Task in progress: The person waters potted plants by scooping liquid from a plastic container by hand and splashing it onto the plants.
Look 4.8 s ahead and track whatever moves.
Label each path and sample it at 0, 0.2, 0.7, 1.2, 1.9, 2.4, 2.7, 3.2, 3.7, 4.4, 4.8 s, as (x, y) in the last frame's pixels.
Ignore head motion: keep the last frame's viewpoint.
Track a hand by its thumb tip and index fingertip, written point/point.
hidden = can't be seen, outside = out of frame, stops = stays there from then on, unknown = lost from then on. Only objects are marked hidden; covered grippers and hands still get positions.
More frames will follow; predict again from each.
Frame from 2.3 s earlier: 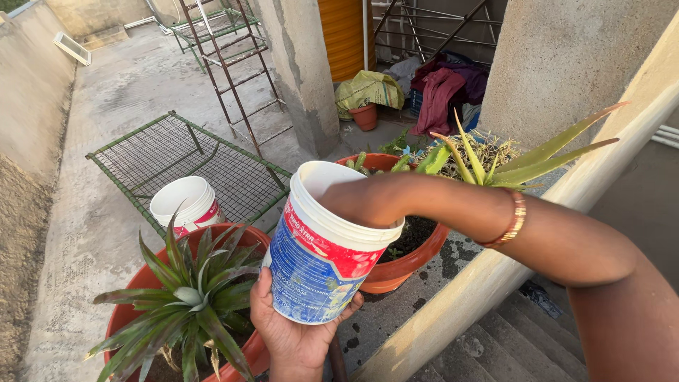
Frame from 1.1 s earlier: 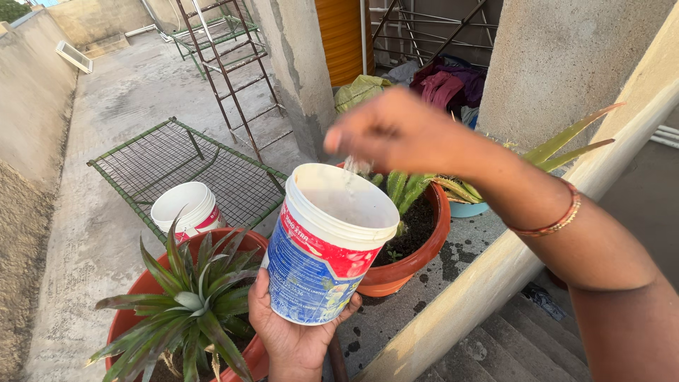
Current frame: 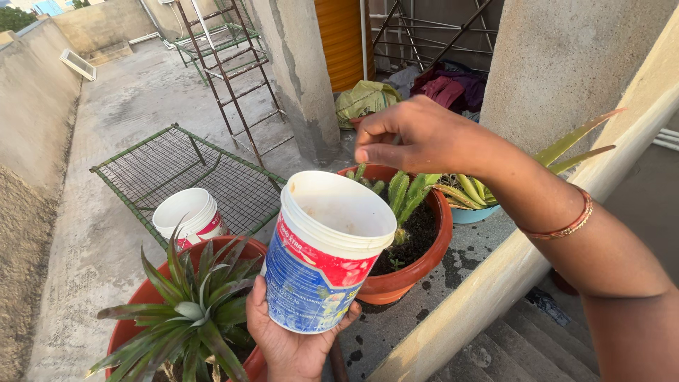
white plastic paint tub with blue and red label: (323, 257) (324, 257) (326, 250) (324, 260) (338, 257) (338, 253) (348, 257) (345, 254) (348, 257) (344, 253) (339, 252)
left hand: (255, 281)/(305, 252) (256, 281)/(305, 254) (256, 277)/(305, 248) (256, 285)/(305, 255) (270, 286)/(312, 253) (272, 282)/(312, 251) (288, 284)/(326, 252) (283, 284)/(319, 251) (285, 286)/(322, 252) (284, 284)/(317, 250) (275, 284)/(313, 250)
right hand: (365, 170)/(364, 168) (319, 249)/(316, 244) (374, 161)/(383, 168) (332, 261)/(317, 254) (323, 225)/(323, 224) (381, 155)/(394, 168) (369, 246)/(341, 232) (398, 146)/(423, 159) (349, 262)/(325, 254) (353, 247)/(334, 243) (380, 138)/(390, 159)

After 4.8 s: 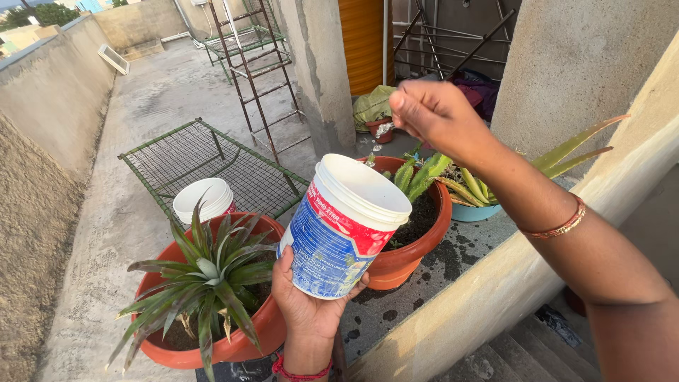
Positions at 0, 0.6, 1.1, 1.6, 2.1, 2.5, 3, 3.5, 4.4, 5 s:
right hand: (383, 126)/(392, 147) (342, 223)/(350, 226) (367, 186)/(363, 182) (382, 126)/(379, 134) (349, 233)/(329, 220) (382, 154)/(385, 157) (347, 249)/(324, 233) (362, 174)/(366, 176) (365, 208)/(347, 201) (362, 206)/(362, 203)

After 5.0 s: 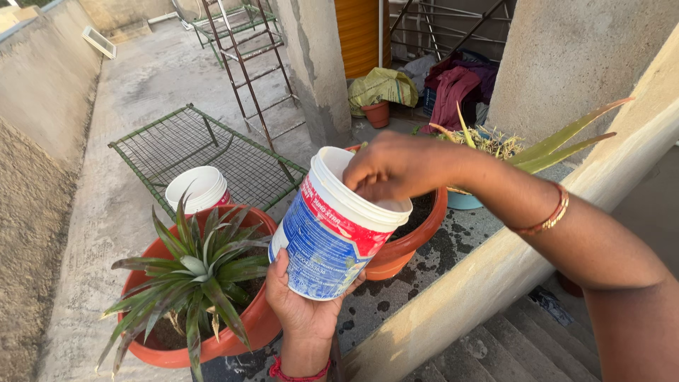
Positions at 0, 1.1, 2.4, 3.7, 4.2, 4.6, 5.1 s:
white plastic paint tub with blue and red label: (338, 226) (376, 221) (455, 179) (459, 197) (470, 198) (483, 235) (491, 262)
left hand: (276, 252)/(312, 222) (313, 246)/(344, 215) (387, 189)/(423, 176) (398, 214)/(421, 191) (409, 220)/(426, 194) (428, 254)/(442, 227) (428, 282)/(442, 251)
right hand: (355, 196)/(356, 193) (388, 221)/(373, 220) (475, 97)/(486, 115) (527, 112)/(528, 105) (519, 143)/(515, 142) (462, 215)/(459, 206) (462, 222)/(462, 215)

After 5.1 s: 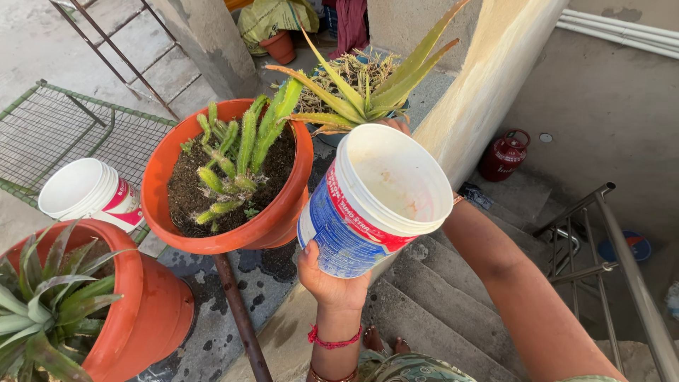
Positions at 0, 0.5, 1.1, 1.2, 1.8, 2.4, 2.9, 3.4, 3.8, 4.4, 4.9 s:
white plastic paint tub with blue and red label: (371, 203) (381, 207) (384, 206) (388, 203) (390, 199) (373, 176) (360, 145) (356, 124) (357, 128) (354, 135) (362, 149)
left hand: (309, 243)/(326, 203) (316, 233)/(345, 203) (328, 237)/(346, 209) (336, 235)/(351, 208) (352, 237)/(362, 204) (341, 215)/(348, 185) (327, 179)/(338, 152) (319, 162)/(333, 134) (316, 165)/(333, 135) (311, 171)/(330, 144) (307, 180)/(324, 152)
right hand: (348, 165)/(346, 158) (366, 147)/(369, 140) (369, 134)/(368, 130) (367, 135)/(369, 130) (421, 123)/(417, 118) (380, 162)/(394, 153) (373, 116)/(353, 118) (359, 137)/(347, 139) (344, 6)/(349, 7) (375, 130)/(347, 126) (385, 120)/(362, 125)

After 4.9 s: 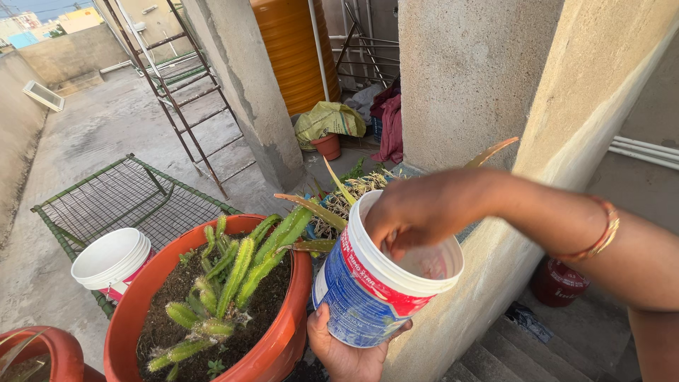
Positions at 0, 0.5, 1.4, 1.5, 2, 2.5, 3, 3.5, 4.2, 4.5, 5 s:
white plastic paint tub with blue and red label: (380, 272) (343, 279) (359, 286) (374, 292) (398, 287) (397, 290) (333, 199) (276, 126) (296, 116) (309, 129) (297, 123)
left hand: (312, 303)/(339, 266) (285, 331)/(313, 279) (309, 343)/(333, 284) (315, 341)/(342, 285) (335, 321)/(377, 287) (339, 312)/(402, 285) (251, 261)/(298, 206) (221, 165)/(246, 140) (265, 149)/(233, 130) (284, 155)/(254, 128) (257, 165)/(274, 138)
right hand: (401, 257)/(375, 259) (377, 189)/(369, 186) (393, 182)/(384, 178) (415, 148)/(396, 145) (414, 307)/(392, 304) (426, 214)/(409, 198) (387, 107)/(379, 133) (327, 85)/(340, 102) (333, 99)/(338, 111) (342, 109)/(342, 113) (344, 89)/(343, 102)

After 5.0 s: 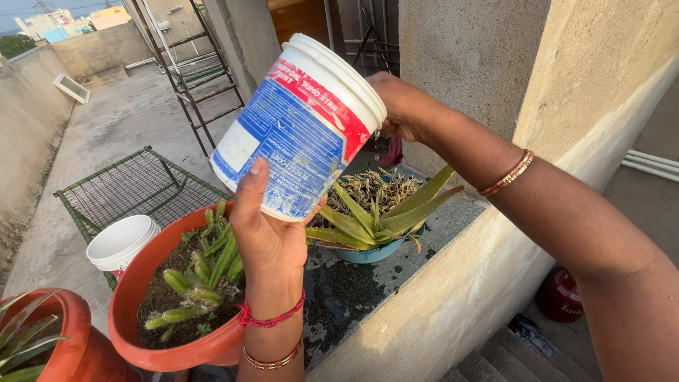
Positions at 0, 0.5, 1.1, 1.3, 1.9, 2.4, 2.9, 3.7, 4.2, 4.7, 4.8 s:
white plastic paint tub with blue and red label: (298, 129) (271, 147) (317, 170) (315, 178) (344, 195) (345, 200) (337, 206) (351, 215) (344, 219) (331, 228) (336, 228)
left hand: (258, 166)/(277, 142) (232, 183)/(249, 158) (257, 207)/(289, 179) (259, 213)/(289, 187) (285, 226)/(317, 199) (287, 233)/(317, 201) (281, 241)/(310, 209) (291, 250)/(320, 218) (289, 253)/(314, 225) (277, 272)/(296, 235) (281, 268)/(302, 233)
right hand: (349, 99)/(348, 112) (352, 127)/(340, 118) (361, 167)/(335, 149) (383, 70)/(384, 85) (377, 205)/(349, 183) (406, 120)/(405, 122) (381, 149)/(364, 143) (388, 161)/(369, 151) (376, 227)/(349, 200) (395, 147)/(384, 140) (393, 175)/(378, 170)

